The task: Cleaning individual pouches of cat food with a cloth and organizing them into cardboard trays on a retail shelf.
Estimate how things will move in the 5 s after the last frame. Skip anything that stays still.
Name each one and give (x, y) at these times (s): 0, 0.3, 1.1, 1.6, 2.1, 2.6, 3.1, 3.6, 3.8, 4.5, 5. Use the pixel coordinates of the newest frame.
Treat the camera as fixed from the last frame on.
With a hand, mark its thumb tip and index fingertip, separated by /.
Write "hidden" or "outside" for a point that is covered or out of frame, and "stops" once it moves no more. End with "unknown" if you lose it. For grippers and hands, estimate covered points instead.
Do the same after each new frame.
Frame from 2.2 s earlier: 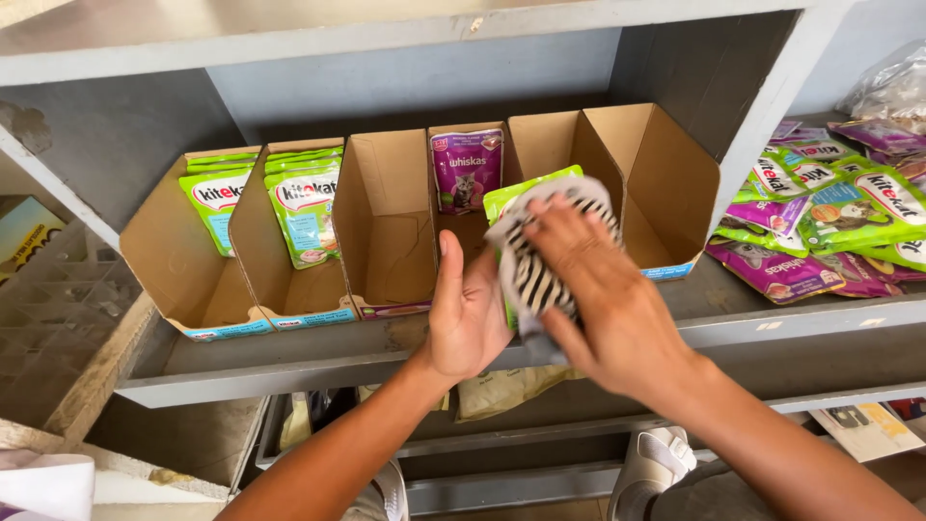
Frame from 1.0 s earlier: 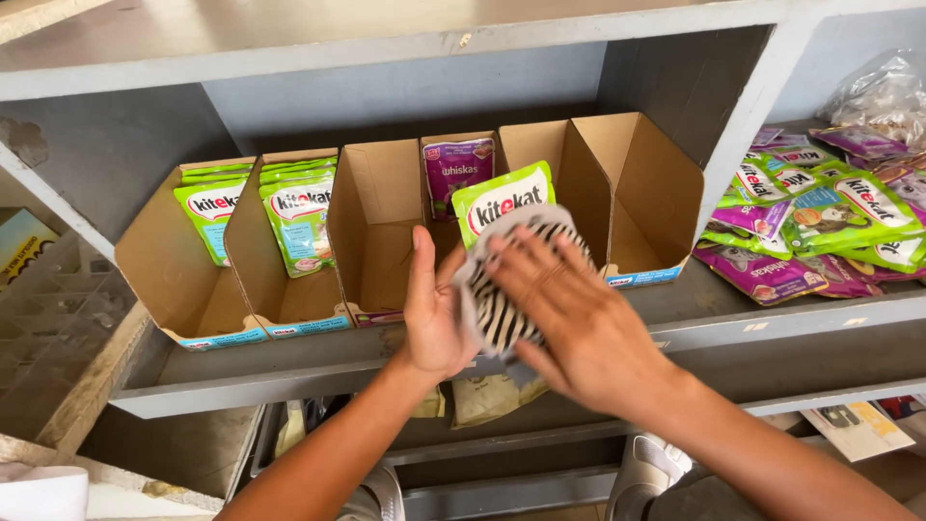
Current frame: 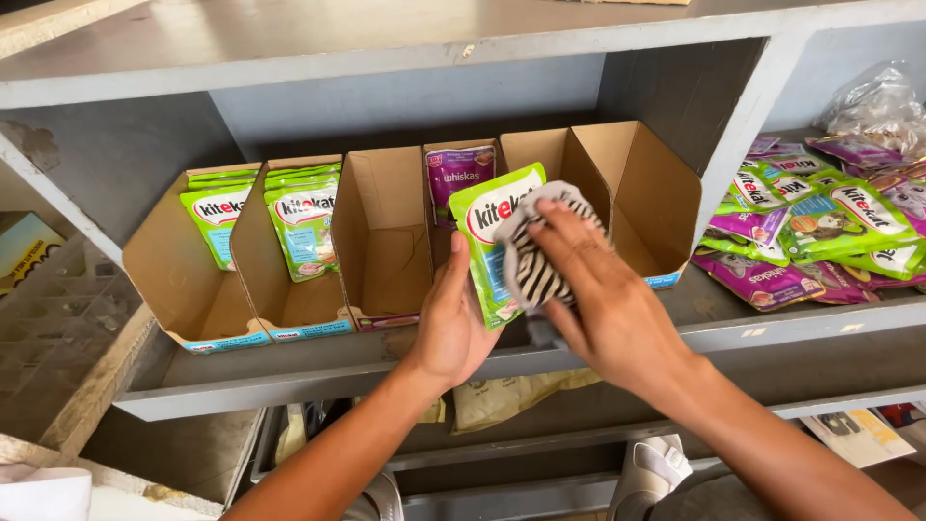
green Kitekat cat food pouch: (511, 243) (510, 250) (517, 250) (519, 258) (529, 251) (512, 247) (495, 241) (500, 244) (506, 248) (503, 245) (500, 238)
black-and-white striped cloth: (553, 253) (536, 274) (534, 281) (540, 268) (530, 285) (543, 260) (516, 292) (522, 284) (525, 265) (517, 293) (518, 274)
left hand: (455, 241)/(511, 222) (447, 241)/(513, 216) (433, 243)/(527, 230) (432, 239)/(536, 224) (439, 245)/(534, 230) (423, 240)/(520, 218) (436, 238)/(501, 214) (422, 241)/(527, 228) (413, 238)/(527, 224) (408, 236)/(517, 226) (408, 235)/(512, 224)
right hand: (549, 306)/(537, 225) (531, 323)/(530, 244) (528, 340)/(509, 259) (542, 318)/(522, 244) (521, 348)/(496, 264) (529, 327)/(515, 243) (526, 340)/(504, 259) (514, 351)/(493, 265) (523, 329)/(504, 245) (512, 362)/(483, 286) (516, 338)/(491, 263)

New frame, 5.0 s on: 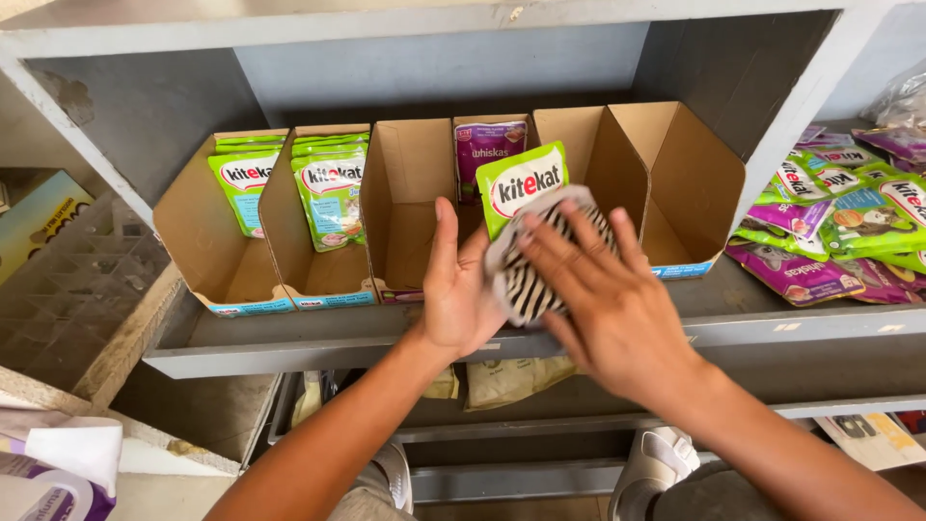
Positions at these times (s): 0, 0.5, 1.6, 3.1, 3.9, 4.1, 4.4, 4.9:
green Kitekat cat food pouch: (532, 219) (521, 216) (502, 209) (477, 202) stops
black-and-white striped cloth: (550, 256) (543, 283) (557, 264) (554, 263) (542, 269) (529, 296) (526, 297) (550, 266)
left hand: (438, 211)/(546, 204) (485, 223)/(539, 207) (468, 208)/(530, 171) (434, 191)/(516, 157) (433, 191)/(514, 156) (434, 192)/(510, 155) (433, 193)/(509, 154) (441, 195)/(514, 157)
right hand: (543, 322)/(523, 244) (539, 343)/(518, 261) (541, 335)/(529, 249) (539, 333)/(526, 252) (539, 326)/(525, 247) (533, 350)/(512, 268) (531, 351)/(507, 268) (537, 333)/(525, 251)

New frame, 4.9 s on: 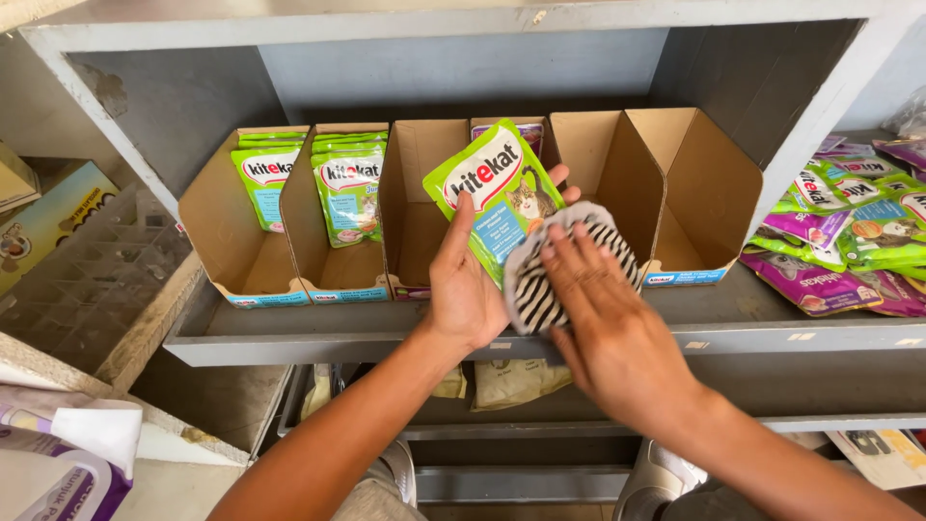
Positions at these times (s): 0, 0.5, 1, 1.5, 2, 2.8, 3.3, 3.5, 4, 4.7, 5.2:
green Kitekat cat food pouch: (502, 203) (497, 204) (508, 206) (509, 215) (525, 213) (564, 223) (574, 241) (572, 237) (564, 265) (582, 200) (562, 224)
black-and-white striped cloth: (569, 269) (569, 263) (550, 295) (614, 236) (551, 298) (588, 256) (589, 256) (567, 280) (595, 238) (621, 277) (626, 282)
left hand: (464, 195)/(536, 160) (462, 194)/(538, 162) (468, 195)/(544, 165) (466, 196)/(531, 170) (414, 198)/(541, 175) (470, 222)/(587, 214) (474, 223)/(587, 222) (473, 223)/(583, 226) (482, 223)/(594, 214) (548, 238)/(534, 161) (514, 215)/(556, 197)
right hand: (553, 335)/(544, 253) (557, 326)/(546, 247) (545, 351)/(527, 268) (605, 296)/(593, 219) (551, 358)/(511, 282) (550, 325)/(552, 239) (561, 321)/(554, 232) (537, 346)/(524, 258) (574, 300)/(565, 214) (601, 271)/(603, 239) (608, 259)/(615, 270)

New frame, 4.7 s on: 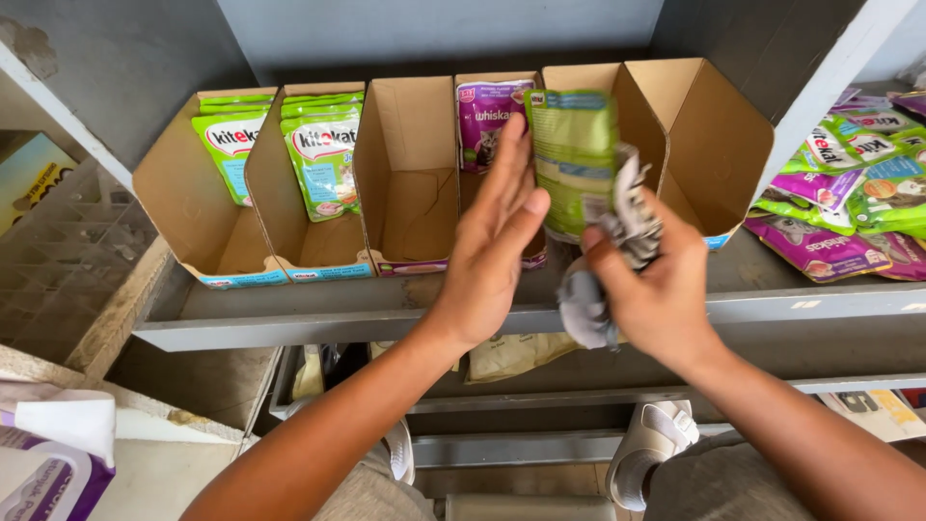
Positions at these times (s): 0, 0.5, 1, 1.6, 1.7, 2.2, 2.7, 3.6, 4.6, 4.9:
green Kitekat cat food pouch: (573, 162) (552, 189) (545, 193) (556, 211) (560, 199) (571, 204) (567, 201) (556, 216) (554, 205) (555, 206)
black-and-white striped cloth: (615, 246) (620, 251) (717, 172) (575, 207) (578, 209) (573, 218) (569, 234) (587, 201) (563, 248) (575, 238)
left hand: (534, 204)/(519, 117) (499, 181)/(545, 160) (492, 187)/(556, 163) (453, 198)/(562, 170) (456, 198)/(557, 172) (466, 202)/(571, 178) (468, 198)/(562, 183) (474, 201)/(567, 172) (450, 197)/(565, 187) (468, 199)/(567, 183)
right hand: (593, 240)/(595, 204) (601, 227)/(608, 238) (661, 229)/(722, 168) (548, 282)/(541, 182) (541, 290)/(541, 181) (554, 289)/(542, 190) (543, 307)/(531, 210) (555, 277)/(554, 178) (556, 310)/(538, 216) (564, 302)/(549, 209)

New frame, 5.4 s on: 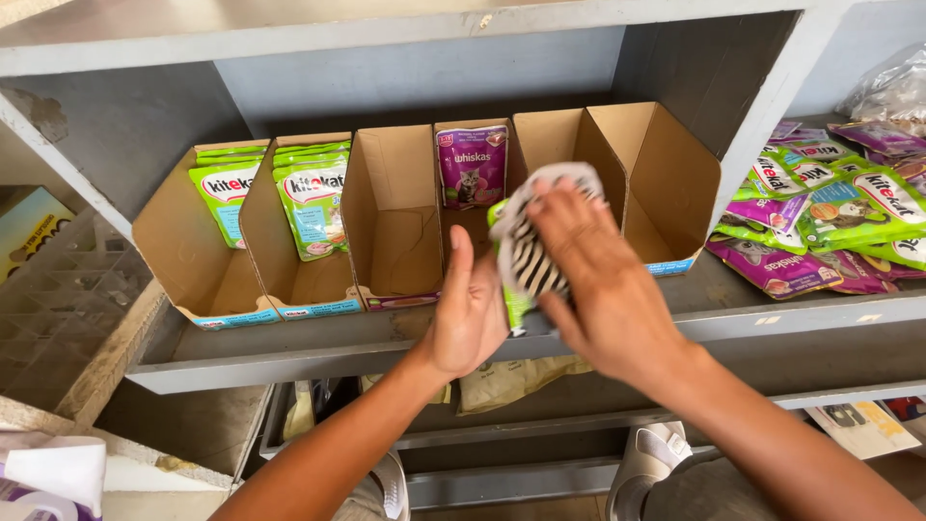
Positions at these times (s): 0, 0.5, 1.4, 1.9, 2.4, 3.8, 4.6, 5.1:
green Kitekat cat food pouch: (530, 256) (527, 232) (507, 223) (516, 232) (519, 222) (511, 215) (488, 200) (487, 200)
black-and-white striped cloth: (550, 236) (524, 274) (527, 279) (554, 240) (524, 264) (546, 247) (510, 292) (541, 251)
left hand: (455, 233)/(554, 213) (430, 221)/(537, 211) (407, 217)/(516, 203) (423, 215)/(534, 203) (416, 212)/(527, 210) (405, 212)/(524, 195) (414, 210)/(483, 173) (453, 211)/(513, 189)
right hand: (546, 301)/(530, 210) (528, 333)/(493, 246) (527, 333)/(506, 245) (540, 305)/(524, 215) (526, 325)/(494, 241) (529, 322)/(511, 228) (514, 356)/(480, 270) (526, 327)/(500, 239)

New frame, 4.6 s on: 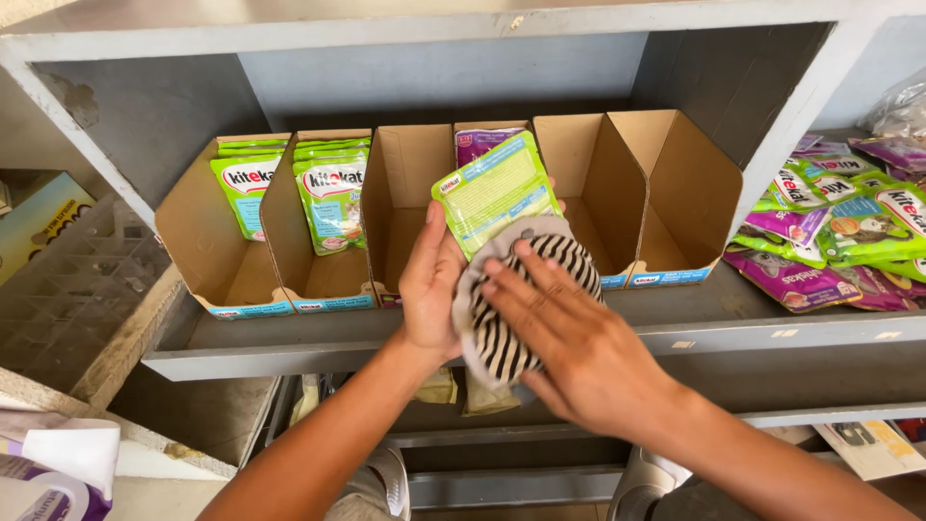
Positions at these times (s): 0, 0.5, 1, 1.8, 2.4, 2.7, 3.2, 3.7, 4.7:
green Kitekat cat food pouch: (508, 210) (507, 210) (492, 208) (466, 206) (463, 206) (463, 203) (514, 219) (536, 249) (603, 243)
black-and-white striped cloth: (527, 301) (558, 262) (525, 296) (559, 267) (554, 266) (543, 269) (535, 273) (558, 247) (655, 298)
left hand: (435, 217)/(504, 183) (474, 219)/(533, 200) (447, 203)/(526, 176) (420, 197)/(494, 157) (417, 193)/(490, 154) (417, 192)/(487, 154) (438, 210)/(532, 191) (463, 229)/(562, 216) (543, 273)/(557, 210)
right hand: (527, 365)/(498, 278) (541, 337)/(519, 248) (533, 360)/(492, 281) (545, 335)/(525, 249) (541, 336)/(516, 248) (549, 332)/(512, 250) (545, 331)/(507, 249) (552, 318)/(523, 220) (634, 283)/(620, 266)

